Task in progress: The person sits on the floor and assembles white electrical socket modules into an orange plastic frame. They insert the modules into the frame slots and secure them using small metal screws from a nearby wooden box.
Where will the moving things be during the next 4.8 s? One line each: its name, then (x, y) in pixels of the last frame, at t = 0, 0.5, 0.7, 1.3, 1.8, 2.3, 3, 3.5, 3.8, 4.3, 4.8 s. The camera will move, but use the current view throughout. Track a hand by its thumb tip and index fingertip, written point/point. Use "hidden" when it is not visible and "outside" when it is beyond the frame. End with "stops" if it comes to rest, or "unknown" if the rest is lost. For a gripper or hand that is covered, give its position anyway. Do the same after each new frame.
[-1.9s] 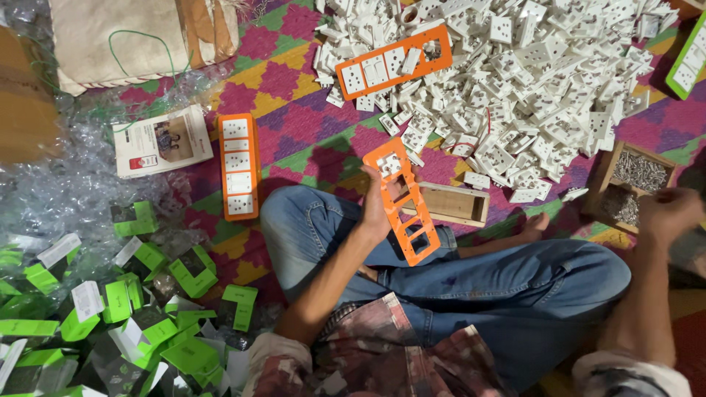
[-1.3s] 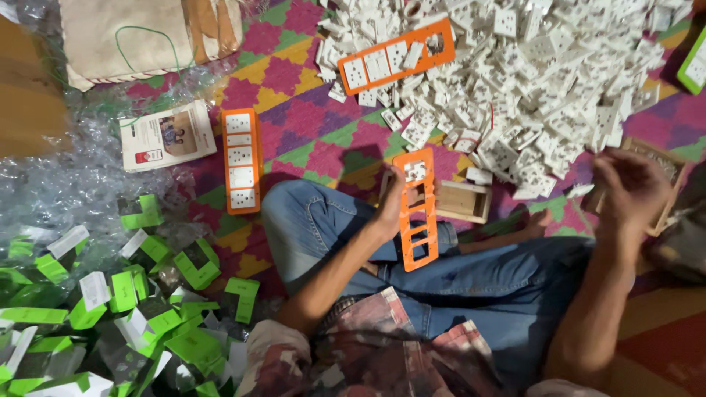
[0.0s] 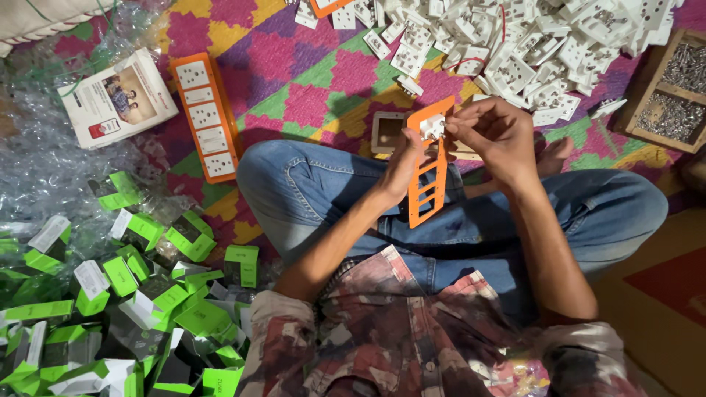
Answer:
orange plastic frame with one white socket: (428, 163) (429, 165) (429, 165) (426, 164) (425, 157) (429, 161) (430, 161) (427, 164) (423, 159) (375, 137) (396, 141)
left hand: (407, 129)/(439, 123) (408, 132)/(443, 126) (409, 131)/(444, 128) (407, 128)/(438, 124) (394, 114)/(450, 112) (397, 111)/(454, 111) (399, 108)/(451, 110) (397, 111)/(448, 113) (386, 110)/(437, 115) (321, 103)/(369, 84) (343, 116)/(389, 105)
right hand: (455, 125)/(462, 116) (457, 126)/(464, 116) (457, 127)/(465, 116) (450, 127)/(452, 119) (449, 112)/(451, 106) (448, 112)/(452, 106) (448, 111)/(449, 106) (447, 114)/(448, 109) (469, 103)/(469, 103) (474, 110)/(473, 110) (399, 193)/(420, 119)

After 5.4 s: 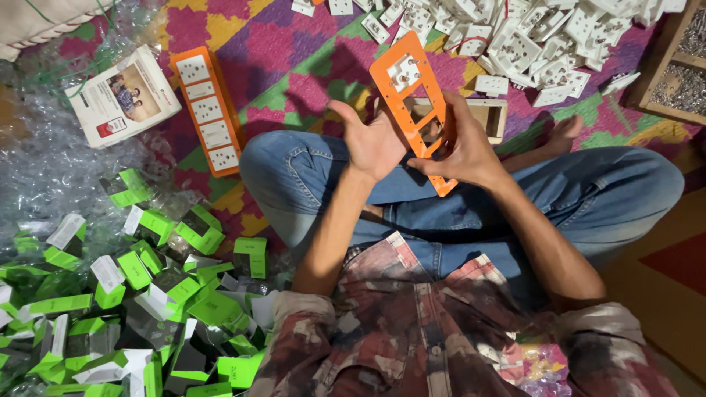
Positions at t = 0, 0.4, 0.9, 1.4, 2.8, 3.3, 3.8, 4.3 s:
orange plastic frame with one white socket: (417, 112) (416, 114) (459, 87) (471, 81) (414, 113) (415, 114) (408, 125) (350, 111)
left hand: (328, 103)/(416, 84) (327, 102)/(416, 78) (308, 112)/(359, 55) (335, 127)/(364, 59) (376, 92)/(404, 78) (392, 102)/(411, 92) (398, 111)/(403, 77) (319, 84)/(347, 61)
right hand: (411, 166)/(434, 94) (412, 166)/(433, 93) (439, 140)/(473, 69) (449, 130)/(489, 63) (404, 162)/(426, 96) (401, 163)/(421, 102) (397, 175)/(404, 109) (425, 117)/(434, 92)

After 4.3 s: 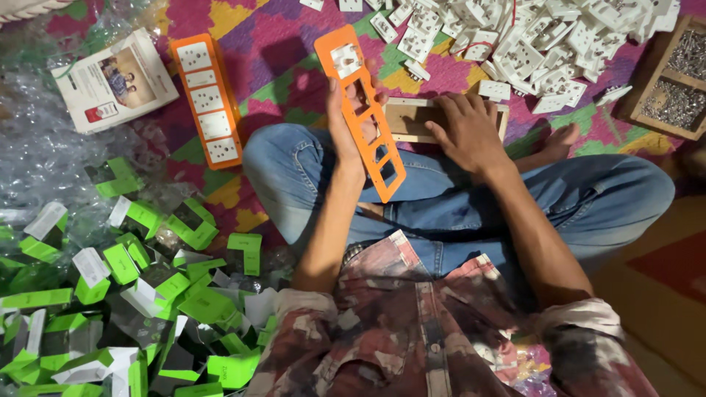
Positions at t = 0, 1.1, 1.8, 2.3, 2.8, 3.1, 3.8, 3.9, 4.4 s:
orange plastic frame with one white socket: (360, 114) (378, 120) (409, 132) (420, 140) stops
left hand: (331, 85)/(358, 64) (347, 72)/(386, 61) (402, 85)/(426, 77) (416, 98)/(435, 90) (423, 100)/(442, 95) (421, 98)/(442, 96) (418, 94)/(447, 89) (417, 93)/(448, 88) (406, 87)/(443, 90)
right hand: (432, 123)/(442, 100) (408, 97)/(403, 83) (473, 89)/(478, 90) (464, 100)/(464, 92) (461, 99)/(460, 91) (461, 98)/(464, 90) (466, 100)/(470, 88) (466, 98)/(470, 87) (457, 97)/(462, 84)

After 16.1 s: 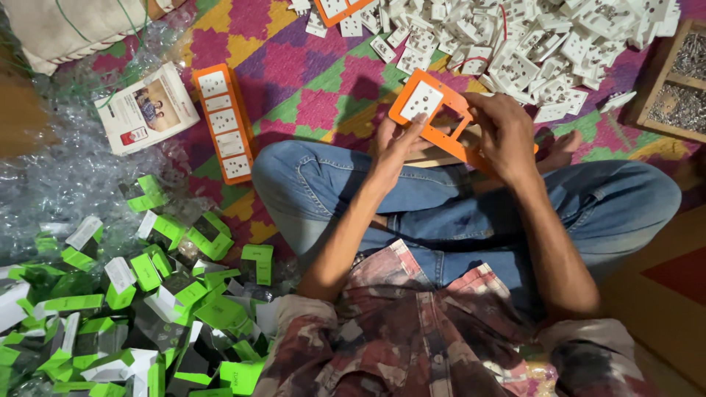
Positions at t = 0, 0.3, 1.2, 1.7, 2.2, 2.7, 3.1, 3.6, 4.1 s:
orange plastic frame with one white socket: (460, 129) (487, 130) (451, 102) (444, 97) (445, 98) (446, 94) (455, 92) (468, 78) (474, 79)
narrow white switch module: hidden hidden hidden hidden hidden (559, 30) (522, 73) (451, 111) (447, 107)
left hand: (423, 117)/(425, 102) (434, 129)/(435, 116) (405, 115)/(404, 107) (401, 112)/(401, 105) (404, 113)/(402, 107) (403, 110)/(403, 104) (406, 112)/(409, 102) (418, 120)/(415, 102) (419, 122)/(417, 102)
right hand: (476, 115)/(469, 97) (488, 132)/(477, 103) (598, 69)/(608, 54) (553, 57)/(550, 53) (549, 57)/(538, 41) (551, 37)/(556, 22) (534, 81)/(530, 63) (466, 116)/(466, 105) (456, 120)/(460, 118)

